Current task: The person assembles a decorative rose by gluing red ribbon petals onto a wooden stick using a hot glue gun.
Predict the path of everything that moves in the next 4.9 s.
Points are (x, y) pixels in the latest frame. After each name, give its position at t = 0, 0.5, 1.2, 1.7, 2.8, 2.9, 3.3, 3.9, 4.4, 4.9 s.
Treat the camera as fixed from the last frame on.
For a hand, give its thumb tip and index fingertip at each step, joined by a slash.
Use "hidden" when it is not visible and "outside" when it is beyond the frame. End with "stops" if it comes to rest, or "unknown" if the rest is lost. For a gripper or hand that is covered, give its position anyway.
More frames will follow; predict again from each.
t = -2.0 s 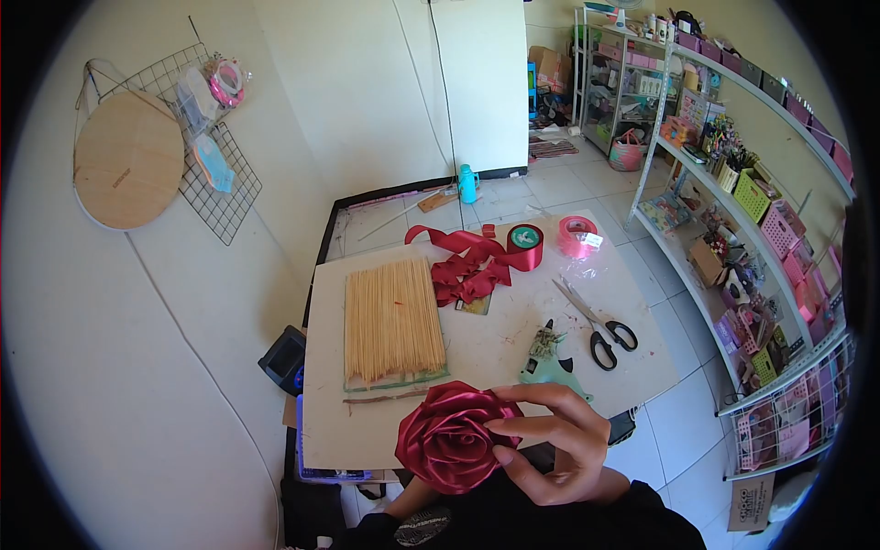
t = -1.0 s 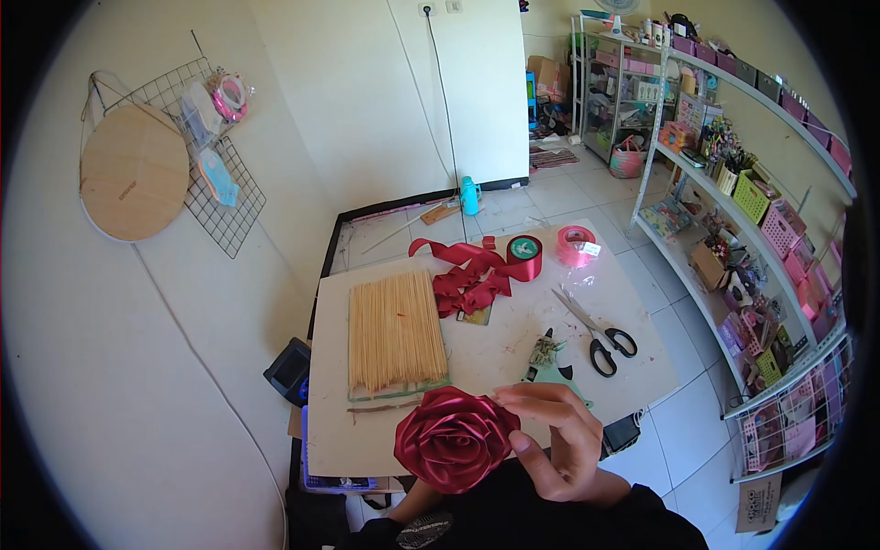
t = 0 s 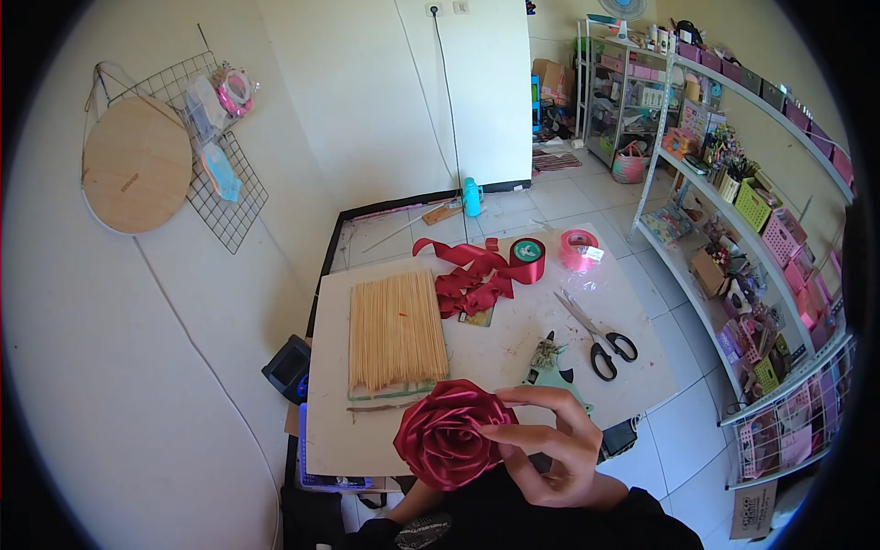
red ribbon rose on wooden stick: (452, 436) (465, 440) (470, 440) (466, 436) (455, 420) (457, 421) (455, 420) (489, 362) (495, 384) (491, 415)
left hand: (471, 425)/(478, 400) (473, 428)/(485, 401) (471, 432)/(490, 411) (470, 436)/(488, 411) (464, 435)/(438, 402) (462, 437)/(434, 404) (463, 435)/(431, 401) (485, 408)/(436, 357) (496, 411)/(469, 363) (511, 466)/(478, 413)
right hand: (489, 451)/(486, 431) (485, 450)/(485, 431) (497, 451)/(496, 437) (508, 452)/(500, 432) (454, 432)/(450, 409) (451, 430)/(446, 405) (450, 427)/(442, 403) (489, 380)/(485, 352) (507, 373)/(494, 352) (506, 379)/(488, 367)

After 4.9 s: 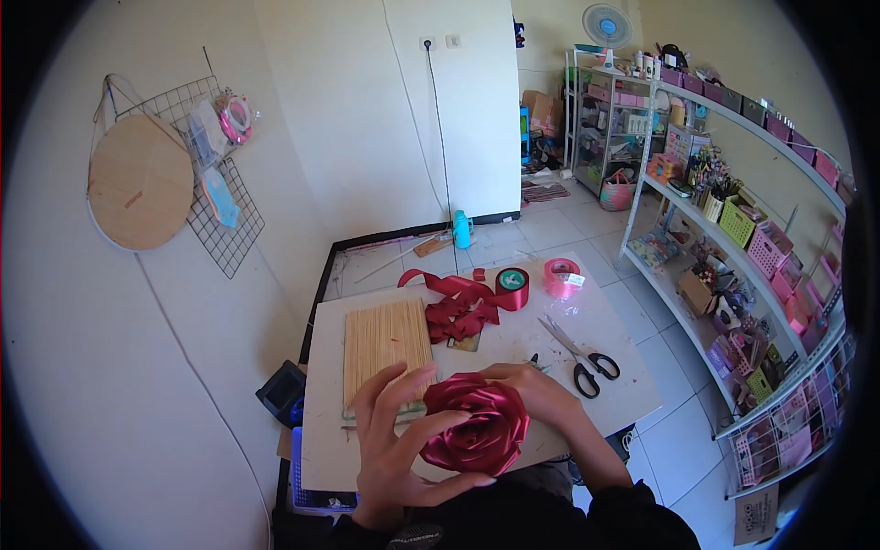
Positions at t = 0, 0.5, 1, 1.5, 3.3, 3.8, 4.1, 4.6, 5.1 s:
red ribbon rose on wooden stick: (476, 425) (475, 425) (474, 430) (480, 436) (460, 461) (483, 477) (490, 480) (496, 469) (494, 467)
mint green hot glue gun: (536, 364) (536, 364) (536, 364) (536, 364) (539, 388) (594, 489) (581, 496) (574, 492) (568, 491)
left hand: (493, 467)/(461, 416) (501, 477)/(463, 434) (508, 480)/(462, 433) (509, 492)/(468, 436) (490, 495)/(457, 445) (492, 513)/(480, 467) (502, 514)/(488, 470) (511, 501)/(495, 463) (510, 499)/(495, 458)
right hand: (490, 395)/(473, 384) (485, 409)/(466, 395) (486, 414)/(467, 398) (487, 413)/(468, 398) (547, 411)/(557, 380) (584, 525)/(572, 480) (589, 507)/(573, 478) (587, 502)/(579, 476) (584, 501)/(583, 474)

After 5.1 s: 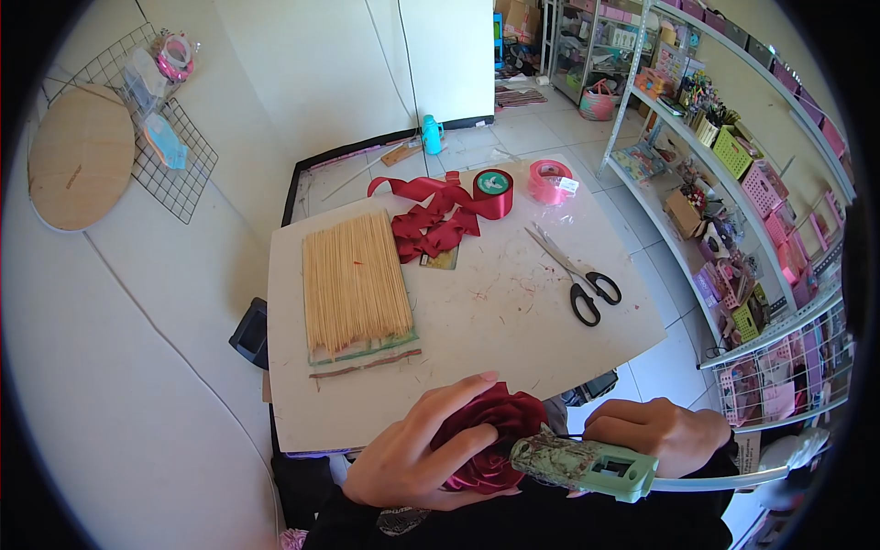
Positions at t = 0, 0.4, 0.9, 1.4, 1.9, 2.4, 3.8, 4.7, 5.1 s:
red ribbon rose on wooden stick: (491, 439) (489, 436) (482, 425) (471, 423) (428, 424) (439, 433) (445, 427) (451, 429) (459, 425)
mint green hot glue gun: (582, 465) (579, 466) (566, 470) (626, 458) (531, 316) (538, 333) stops
left hand: (513, 476)/(492, 429) (511, 474)/(490, 426) (510, 466)/(483, 415) (501, 468)/(472, 415) (469, 465)/(419, 413) (476, 466)/(432, 421) (465, 453)/(441, 419) (483, 462)/(460, 417) (484, 461)/(461, 418)
right hand: (598, 472)/(598, 441) (594, 473)/(597, 443) (595, 444)/(586, 425) (594, 457)/(597, 414) (545, 345)/(554, 312) (511, 379)/(508, 296) (780, 350)/(777, 323) (499, 464)/(475, 459) (566, 467)/(577, 453)

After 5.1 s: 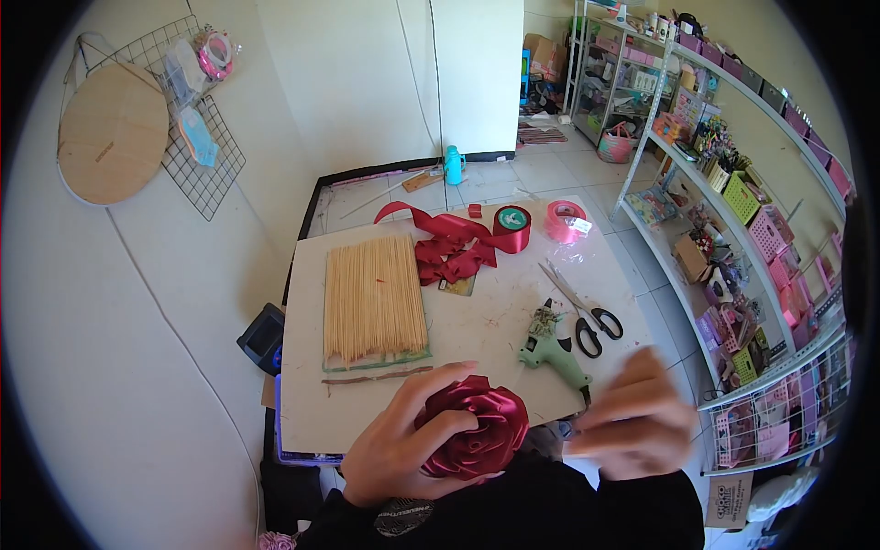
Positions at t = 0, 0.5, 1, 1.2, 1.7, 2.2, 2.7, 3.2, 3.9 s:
left hand: (491, 464)/(476, 420) (500, 459)/(480, 417) (501, 453)/(489, 402) (504, 453)/(490, 406) (496, 458)/(474, 412) (498, 456)/(476, 414) (490, 452)/(475, 411) (479, 444)/(463, 413) (493, 439)/(478, 416)
right hand: (568, 464)/(580, 445) (735, 439)/(739, 423) (504, 457)/(489, 446) (506, 462)/(501, 453) (775, 379)/(775, 368) (526, 456)/(509, 452) (521, 459)/(519, 455) (802, 395)/(807, 383) (461, 432)/(454, 368)

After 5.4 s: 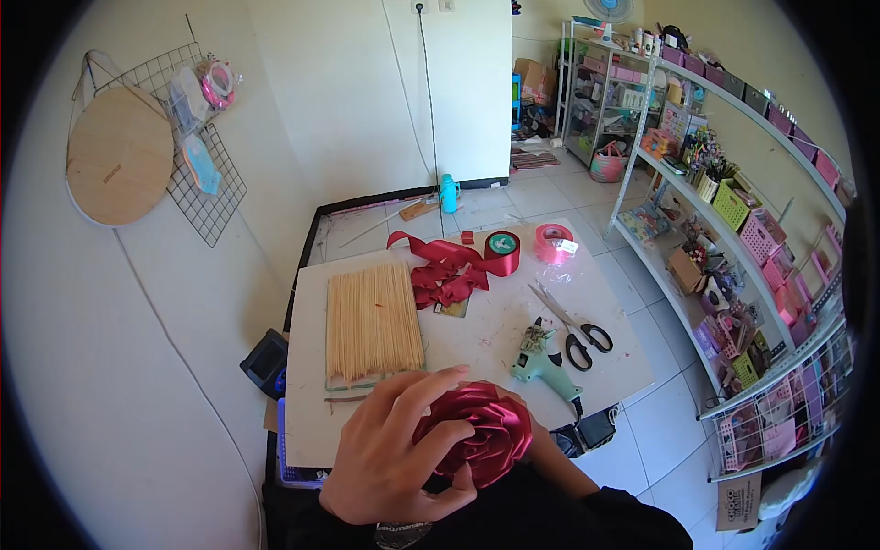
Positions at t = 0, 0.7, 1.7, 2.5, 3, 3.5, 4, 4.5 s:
red ribbon rose on wooden stick: (477, 433) (473, 437) (478, 441) (481, 443) (489, 435) (494, 431) (488, 418) (482, 384)
left hand: (460, 462)/(465, 432) (452, 454)/(452, 440) (452, 459)/(448, 448) (461, 457)/(455, 450) (470, 451)/(466, 443) (473, 446)/(467, 438) (476, 447)/(469, 429) (469, 439)/(412, 351)
right hand: (459, 429)/(452, 398) (463, 428)/(455, 403) (463, 431)/(456, 405) (465, 430)/(456, 404) (469, 436)/(462, 406) (474, 431)/(469, 399) (469, 420)/(468, 392) (469, 393)/(476, 368)

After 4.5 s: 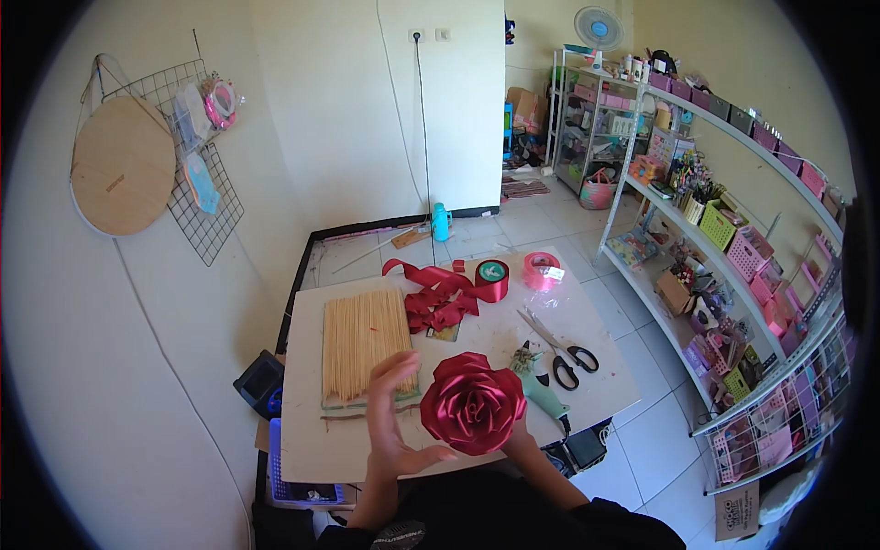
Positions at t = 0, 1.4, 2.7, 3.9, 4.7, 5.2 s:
red ribbon rose on wooden stick: (473, 403) (451, 404) (476, 370) (150, 498) outside outside
left hand: (461, 448)/(408, 367) (451, 414)/(435, 390) (464, 396)/(452, 390) (154, 482)/(148, 476) outside outside
right hand: (461, 412)/(467, 388) (461, 406)/(466, 392) (459, 406)/(465, 392) (449, 411)/(453, 399) (354, 433)/(347, 414) (361, 448)/(346, 427)

